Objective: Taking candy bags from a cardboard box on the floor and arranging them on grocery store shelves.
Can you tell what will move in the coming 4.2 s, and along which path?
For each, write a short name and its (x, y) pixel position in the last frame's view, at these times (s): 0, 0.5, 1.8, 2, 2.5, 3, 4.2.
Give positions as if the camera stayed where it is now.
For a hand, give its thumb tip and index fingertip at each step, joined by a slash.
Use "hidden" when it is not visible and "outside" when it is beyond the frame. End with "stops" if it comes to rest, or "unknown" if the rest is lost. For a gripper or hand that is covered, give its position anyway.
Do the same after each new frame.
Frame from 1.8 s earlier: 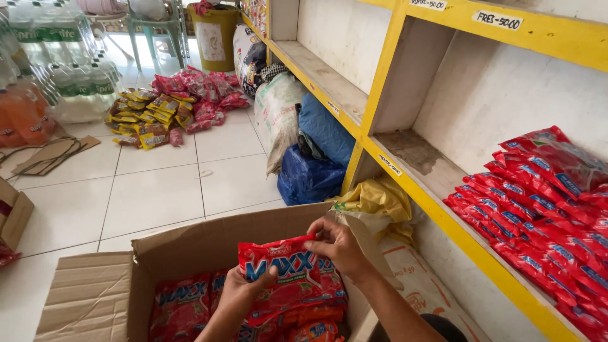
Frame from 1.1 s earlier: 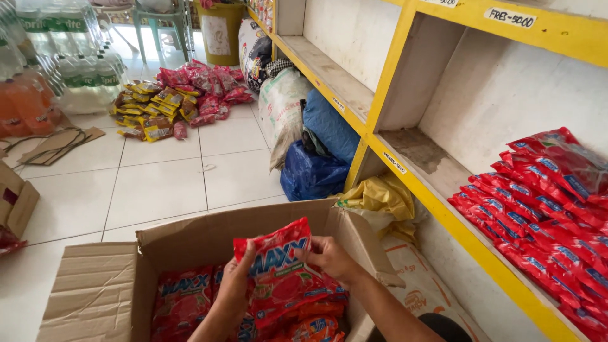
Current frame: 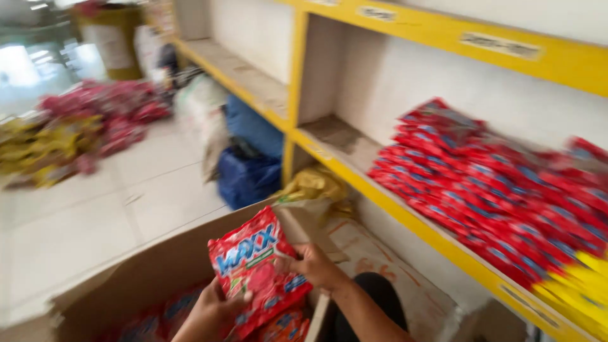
red Maxx candy bag: (257, 269) (373, 226) (515, 146) stops
red Maxx candy bag: hidden hidden hidden (250, 289) (250, 289) (249, 288) (226, 256)
left hand: (248, 292)/(245, 274) (349, 239)/(349, 224) (398, 182)/(398, 180) (318, 225)/(317, 222) (228, 283)/(228, 279) (235, 311)/(229, 311) (211, 270)/(207, 255)
right hand: (277, 263)/(271, 260) (411, 263)/(411, 231) (442, 206)/(445, 203) (348, 238)/(350, 233) (254, 297)/(254, 289) (257, 299)/(255, 294) (237, 246)/(235, 232)

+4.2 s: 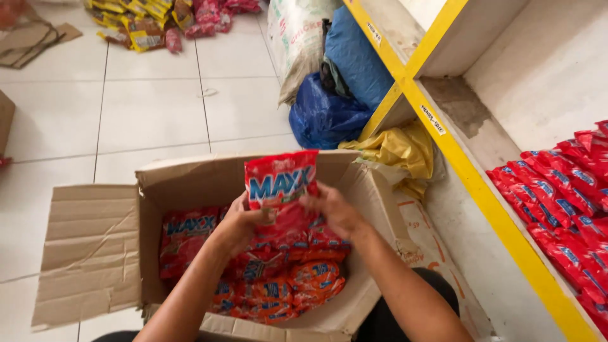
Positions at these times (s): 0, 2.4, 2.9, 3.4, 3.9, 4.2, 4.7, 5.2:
red Maxx candy bag: (283, 195) (396, 182) (602, 145) outside outside stops
left hand: (272, 211)/(270, 191) (353, 206)/(355, 192) (587, 119)/(582, 108) outside/(594, 116) (599, 130)/(579, 106) (446, 165)/(439, 155) (262, 208)/(257, 203) (245, 217)/(237, 210)
right hand: (306, 197)/(306, 180) (442, 235)/(438, 207) outside outside outside (466, 194)/(458, 179) (265, 222)/(262, 218) (252, 258)/(251, 249)

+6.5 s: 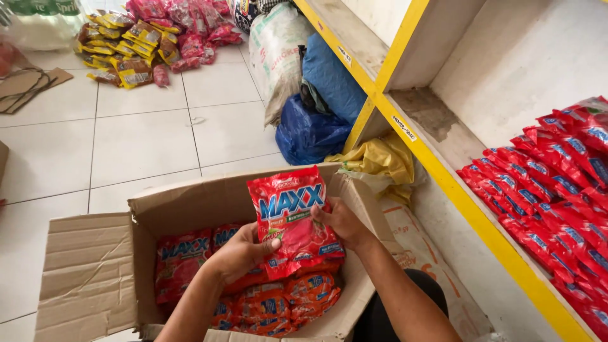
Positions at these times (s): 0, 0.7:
left hand: (281, 240)/(286, 230) (258, 242)/(265, 204)

